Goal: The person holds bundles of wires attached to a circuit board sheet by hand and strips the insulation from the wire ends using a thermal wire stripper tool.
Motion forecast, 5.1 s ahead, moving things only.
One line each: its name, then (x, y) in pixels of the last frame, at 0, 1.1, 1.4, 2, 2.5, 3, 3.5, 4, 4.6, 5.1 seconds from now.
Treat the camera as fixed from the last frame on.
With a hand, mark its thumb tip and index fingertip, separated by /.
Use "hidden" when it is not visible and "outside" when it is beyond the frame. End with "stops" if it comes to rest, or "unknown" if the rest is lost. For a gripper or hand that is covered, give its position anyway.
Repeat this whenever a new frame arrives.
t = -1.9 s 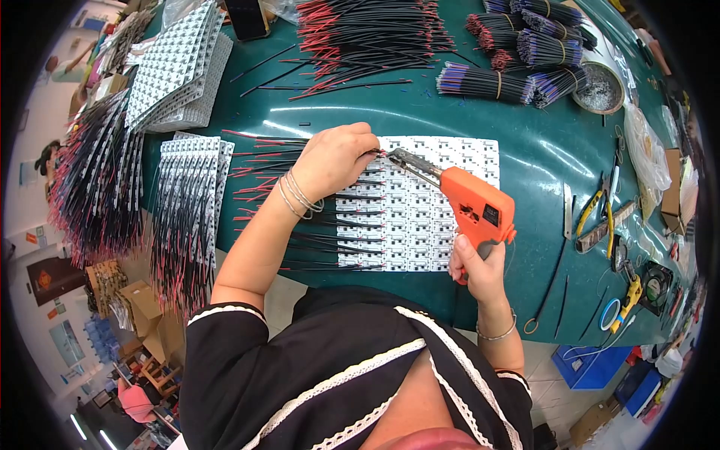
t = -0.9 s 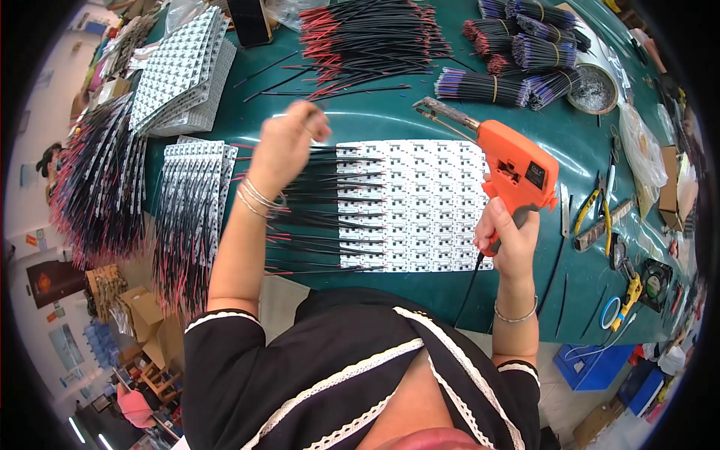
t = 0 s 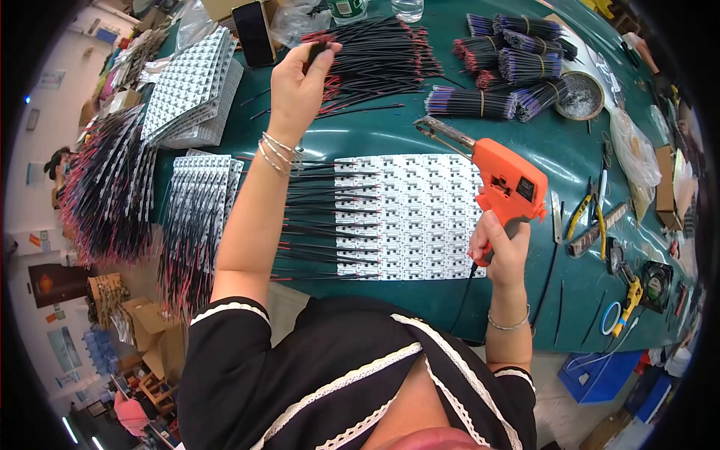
orange soldering gun: (505, 180) (456, 192) (456, 192) (459, 193) (475, 191) (519, 207) (530, 265) (488, 325) (479, 329) (472, 325)
small bunch of black and red wires: (316, 54) (355, 157) (356, 158) (359, 151) (361, 150) (347, 147) (352, 160) (379, 271) stops
left hand: (330, 52)/(335, 51) (366, 161)/(361, 151) (365, 162)/(362, 150) (368, 157)/(365, 150) (369, 157)/(367, 150) (357, 152)/(354, 146) (369, 168)/(367, 155) (391, 276)/(388, 268) stops
right hand: (486, 213)/(478, 197) (445, 221)/(445, 223) (444, 221)/(444, 225) (448, 223)/(447, 232) (460, 222)/(455, 217) (500, 236)/(493, 220) (509, 291)/(503, 271) (469, 355)/(472, 328) (459, 360)/(461, 346) (454, 354)/(456, 339)

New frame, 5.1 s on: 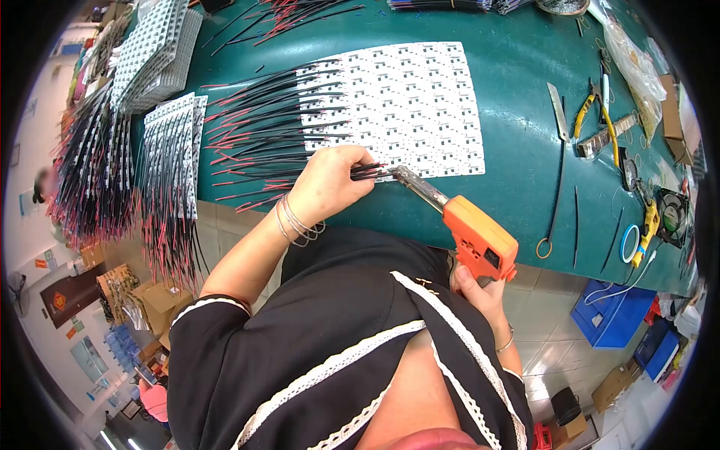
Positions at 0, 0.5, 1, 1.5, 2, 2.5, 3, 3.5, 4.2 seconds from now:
orange soldering gun: (476, 232) (481, 233) (476, 233) (492, 228) (489, 219) (482, 217) (473, 215) (480, 217) (492, 213)
small bunch of black and red wires: (359, 172) (359, 172) (362, 169) (354, 170) (348, 156) (352, 159) (355, 159) stops
left hand: (366, 178)/(365, 165) (365, 177)/(365, 165) (369, 176)/(368, 167) (370, 172)/(369, 166) (367, 158)/(362, 148) (368, 160)/(362, 153) stops
right hand: (458, 269)/(458, 252) (462, 270)/(462, 255) (459, 270)/(459, 252) (474, 264)/(469, 239) (469, 258)/(467, 239) (465, 254)/(463, 244) (454, 254)/(456, 231) (464, 253)/(460, 233) (475, 247)/(471, 225)

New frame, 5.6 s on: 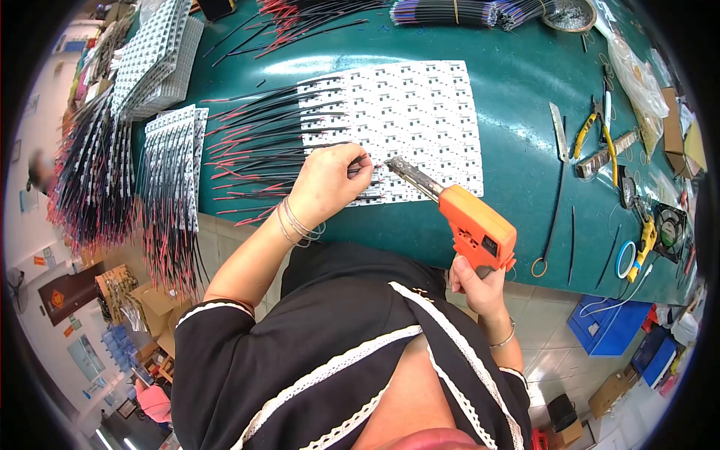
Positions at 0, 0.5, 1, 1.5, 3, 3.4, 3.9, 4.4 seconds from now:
orange soldering gun: (474, 223) (478, 224) (473, 224) (493, 221) (471, 202) (481, 205) (476, 205) (475, 204)
small bunch of black and red wires: (354, 168) (355, 167) (358, 166) (341, 168) (354, 149) stops
left hand: (364, 167)/(363, 165) (364, 167)/(363, 164) (368, 169)/(365, 163) (351, 169)/(357, 157) (367, 151)/(363, 143) stops
right hand: (456, 258)/(457, 245) (460, 258)/(458, 240) (460, 258)/(459, 253) (475, 254)/(471, 233) (458, 237)/(458, 226) stops

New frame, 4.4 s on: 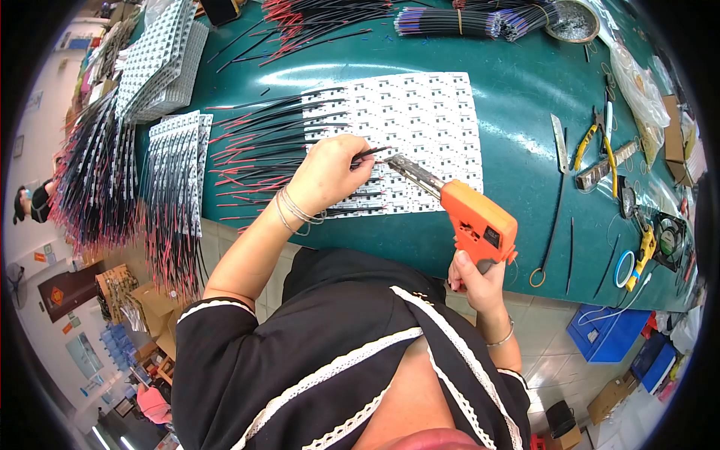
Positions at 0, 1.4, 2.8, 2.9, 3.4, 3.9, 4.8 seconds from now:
orange soldering gun: (475, 217) (479, 220) (494, 203) (490, 201) (475, 201) stops
small bunch of black and red wires: (359, 157) (361, 158) (342, 140) (346, 142) (354, 151) (357, 150) (361, 146)
left hand: (369, 161)/(363, 156) (371, 162)/(366, 155) (358, 142)/(359, 130) (355, 145)/(356, 135) (364, 151)/(360, 145) stops
right hand: (458, 251)/(458, 240) (463, 252)/(460, 239) (474, 238)/(469, 219) (472, 237)/(468, 220) (459, 236)/(457, 224) (454, 234)/(454, 226) (457, 238)/(457, 232)

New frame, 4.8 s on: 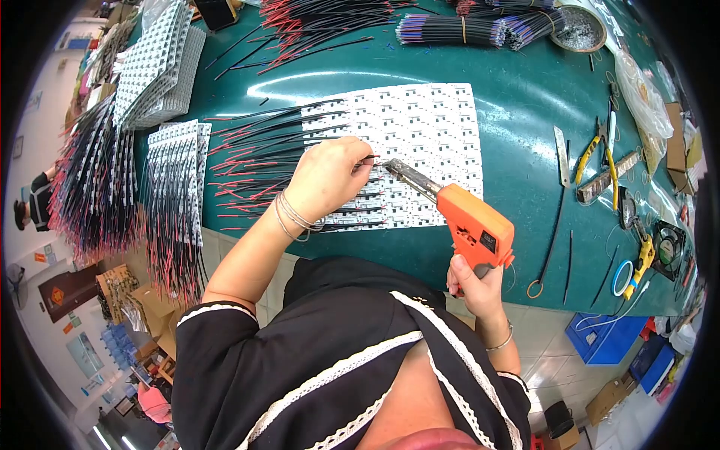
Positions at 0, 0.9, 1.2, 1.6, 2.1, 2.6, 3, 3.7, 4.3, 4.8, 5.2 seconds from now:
orange soldering gun: (471, 222) (507, 195) (489, 197) (480, 200) (474, 199) (470, 199) (477, 202) (510, 191) (542, 175) (567, 180) (573, 182)
small bunch of black and red wires: (361, 162) (339, 161) (345, 152) (364, 149) (360, 149) (361, 149) (361, 148) hidden hidden hidden hidden
left hand: (368, 163)/(365, 160) (351, 161)/(352, 152) (356, 150)/(357, 145) (359, 150)/(360, 147) (364, 151)/(363, 146) (364, 149)/(363, 147) (366, 149)/(363, 147) (365, 151)/(364, 148) (359, 130)/(359, 126) outside outside
right hand: (456, 255)/(456, 249) (481, 235)/(475, 208) (469, 234)/(470, 224) (464, 236)/(459, 218) (458, 235)/(458, 227) (454, 234)/(455, 225) (461, 236)/(460, 228) (488, 227)/(482, 211) (521, 206)/(509, 182) (545, 213)/(535, 186) (550, 214)/(540, 187)

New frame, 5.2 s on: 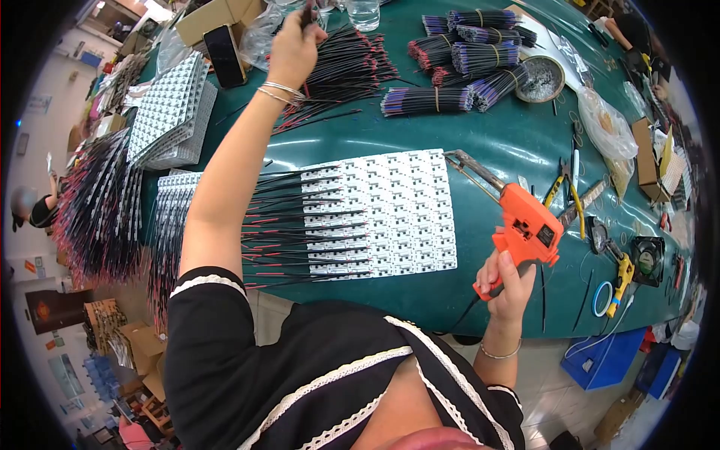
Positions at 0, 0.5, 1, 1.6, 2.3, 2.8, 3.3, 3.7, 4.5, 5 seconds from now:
orange soldering gun: (526, 222) (525, 218) (484, 193) (448, 230) (440, 233) (445, 235) (448, 235) (443, 236) (466, 197) (458, 206)
thick bunch of black and red wires: (307, 20) (297, 62) (334, 156) (341, 194) (343, 195) (345, 186) (348, 187) (348, 186) (339, 178) (333, 171)
left hand: (316, 24)/(314, 17) (307, 49)/(314, 48) (340, 162)/(342, 154) (348, 202)/(344, 190) (349, 203)/(345, 191) (353, 195)/(346, 189) (354, 195)/(347, 189) (355, 196)/(345, 191) (351, 184)/(345, 180) (346, 178)/(340, 170)
right hand: (506, 251)/(499, 230) (504, 249)/(494, 226) (467, 224)/(459, 212) (433, 259)/(431, 253) (428, 260)/(428, 258) (431, 264)/(429, 259) (434, 263)/(432, 263) (431, 262)/(431, 264) (449, 228)/(444, 218) (443, 234)/(441, 225)

